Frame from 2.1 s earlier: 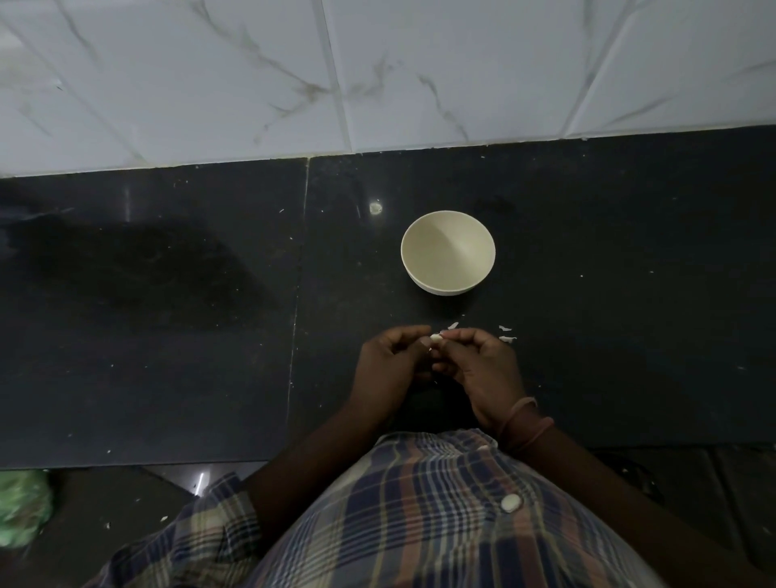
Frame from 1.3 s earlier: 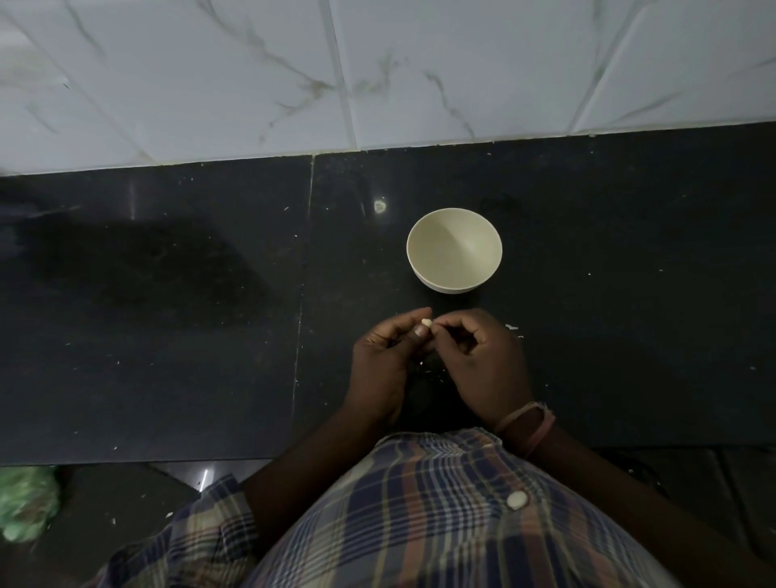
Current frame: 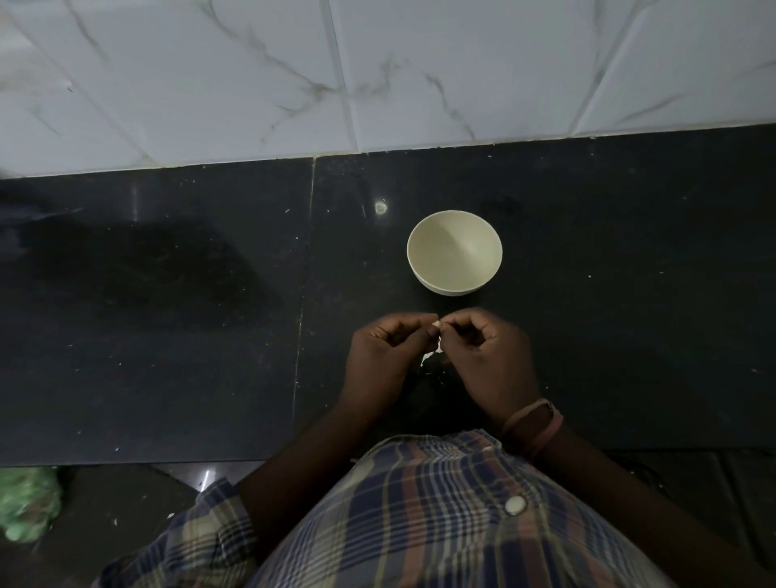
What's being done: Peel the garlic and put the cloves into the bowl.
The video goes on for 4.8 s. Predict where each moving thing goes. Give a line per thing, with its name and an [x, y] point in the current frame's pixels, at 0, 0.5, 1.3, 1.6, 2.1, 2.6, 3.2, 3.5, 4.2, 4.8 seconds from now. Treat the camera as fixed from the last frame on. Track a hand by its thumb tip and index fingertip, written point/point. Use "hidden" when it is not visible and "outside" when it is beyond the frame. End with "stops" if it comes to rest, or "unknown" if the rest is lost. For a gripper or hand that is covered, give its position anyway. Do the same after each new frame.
small garlic clove: [436, 325] [439, 330] [437, 324] [438, 326] [464, 337] [438, 338] [447, 337] [448, 339] [430, 327] [426, 332]
left hand: [433, 333]/[436, 321] [434, 336]/[440, 324] [429, 330]/[427, 321] [434, 330]/[435, 320] [466, 344]/[464, 331] [441, 342]/[437, 331] [450, 342]/[453, 328] [452, 343]/[454, 328] [426, 333]/[427, 317] [424, 336]/[423, 322]
right hand: [443, 329]/[441, 326] [446, 337]/[444, 338] [451, 327]/[441, 328] [450, 328]/[445, 331] [470, 344]/[470, 346] [443, 343]/[446, 347] [450, 349]/[457, 348] [461, 345]/[468, 339] [469, 342]/[453, 339] [433, 337]/[432, 331]

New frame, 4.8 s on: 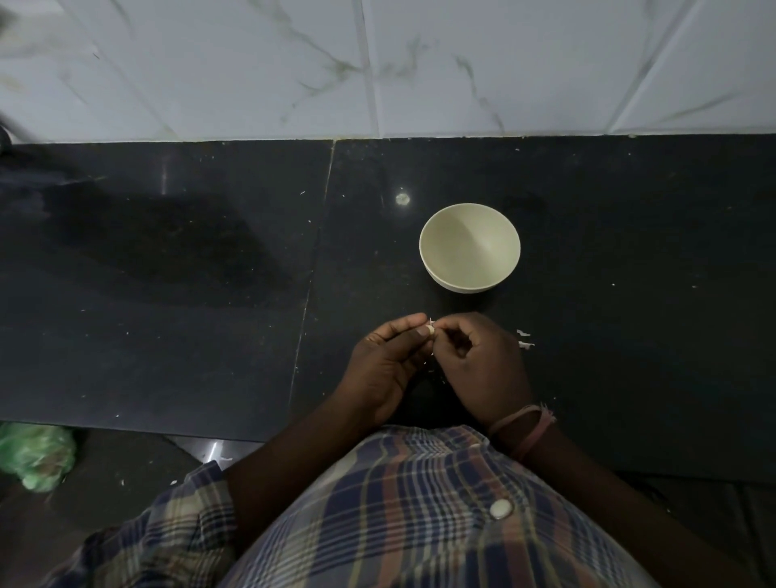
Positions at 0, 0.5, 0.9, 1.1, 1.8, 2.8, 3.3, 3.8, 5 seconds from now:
right hand: [437, 334]/[436, 329] [435, 339]/[436, 338] [437, 339]/[440, 339] [439, 337]/[443, 338] [452, 325]/[455, 327] [429, 328]/[428, 329] [427, 329]/[427, 332] [428, 329]/[432, 334] [436, 323]/[437, 333]

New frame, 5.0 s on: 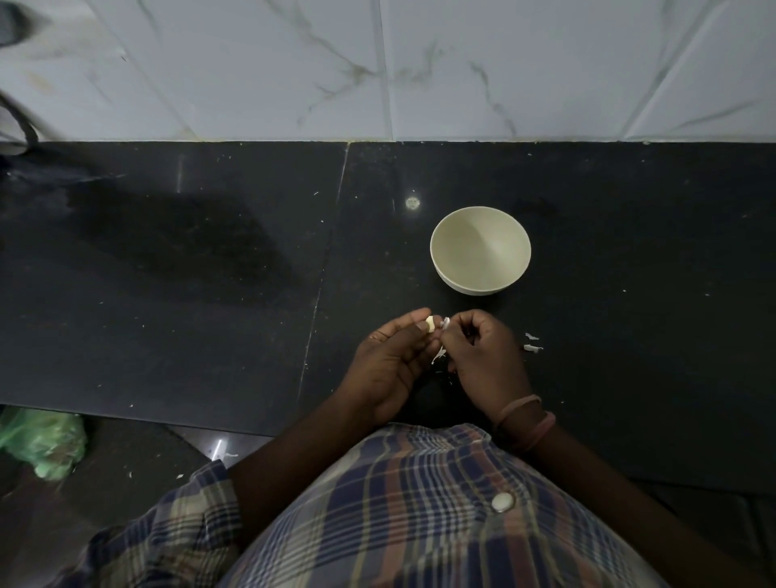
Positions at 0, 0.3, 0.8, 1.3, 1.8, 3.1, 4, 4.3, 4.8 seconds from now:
right hand: [446, 324]/[446, 333] [452, 333]/[445, 328] [452, 328]/[445, 315] [437, 323]/[435, 318] [440, 331]/[442, 329] [434, 322]/[437, 315] [433, 328]/[435, 321] [434, 332]/[430, 321] [440, 322]/[437, 317]

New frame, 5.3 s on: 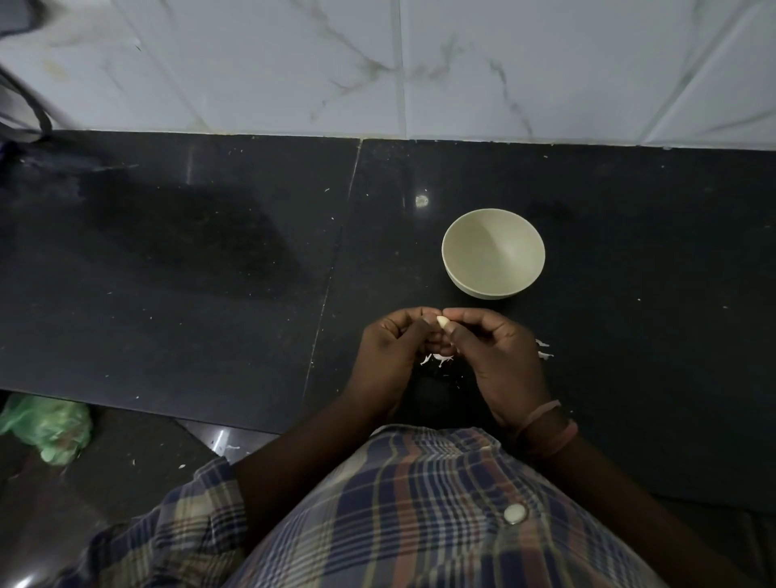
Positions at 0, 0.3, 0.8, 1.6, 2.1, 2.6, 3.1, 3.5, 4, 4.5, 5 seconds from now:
small garlic clove: [443, 321] [445, 319] [443, 323] [440, 317] [445, 321] [442, 324] [429, 326] [431, 322] [425, 319] [433, 317] [448, 313]
left hand: [430, 319]/[442, 322] [433, 323]/[440, 323] [429, 319]/[447, 322] [434, 329]/[437, 314] [441, 329]/[445, 315] [443, 331]/[452, 316] [419, 321]/[432, 312] [421, 319]/[432, 305] [421, 324]/[421, 305] [426, 322]/[428, 305] [438, 320]/[439, 304]
right hand: [450, 328]/[445, 315] [452, 324]/[449, 311] [445, 332]/[446, 311] [446, 324]/[454, 296] [448, 325]/[467, 313] [467, 318]/[471, 308] [476, 342]/[464, 338] [467, 339]/[451, 320] [446, 323]/[443, 312] [444, 323]/[442, 316] [451, 325]/[451, 323]

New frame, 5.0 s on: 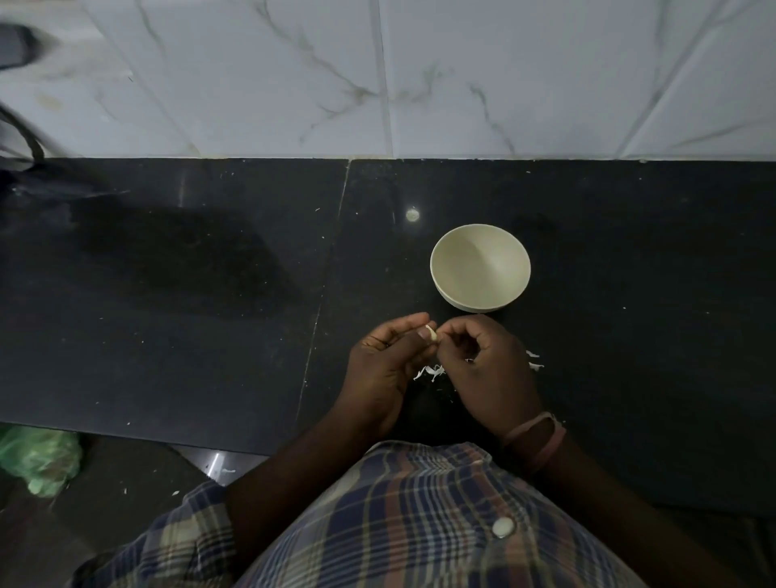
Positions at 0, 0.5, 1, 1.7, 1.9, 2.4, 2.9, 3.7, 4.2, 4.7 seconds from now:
small garlic clove: [432, 332] [465, 282] [488, 281] stops
slender pointed garlic clove: hidden hidden hidden [499, 358] [497, 360] [505, 340] [468, 359] stops
left hand: [428, 336]/[428, 320] [453, 283]/[451, 276] [436, 319]/[447, 311] [457, 353]/[468, 350] [458, 352]/[470, 345] [438, 350]/[444, 339] [463, 368]/[469, 361] [465, 365]/[479, 363] [459, 364]/[470, 361] [461, 366]/[473, 356]
right hand: [441, 341]/[440, 338] [478, 328]/[467, 318] [477, 334]/[468, 325] [508, 361]/[505, 356] [501, 361]/[498, 360] [509, 345]/[501, 338] [475, 364]/[477, 352] [464, 367]/[465, 369] [468, 362]/[465, 369] [469, 358]/[465, 370]

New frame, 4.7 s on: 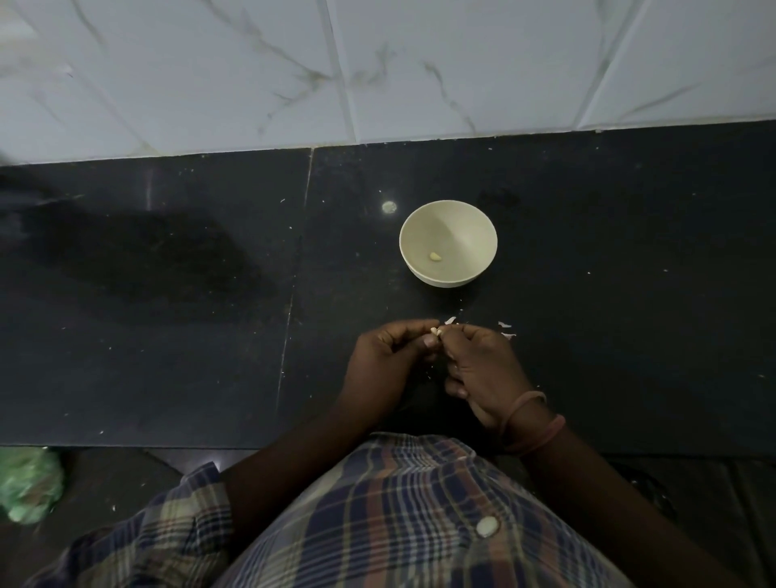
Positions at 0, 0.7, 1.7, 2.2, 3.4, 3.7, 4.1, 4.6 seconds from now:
slender pointed garlic clove: [434, 331] [402, 321] [416, 315] [418, 316] [425, 318] [428, 317] [418, 320] [413, 322]
left hand: [431, 339]/[441, 328] [401, 326]/[405, 315] [408, 327]/[418, 318] [415, 324]/[422, 320] [424, 327]/[429, 320] [423, 325]/[427, 321] [413, 324]/[424, 323] [404, 326]/[415, 323]
right hand: [439, 330]/[435, 342] [444, 337]/[439, 341] [426, 321]/[424, 318] [429, 322]/[424, 328] [424, 324]/[430, 332] [427, 330]/[433, 333] [434, 320]/[430, 329] [436, 322]/[441, 338]

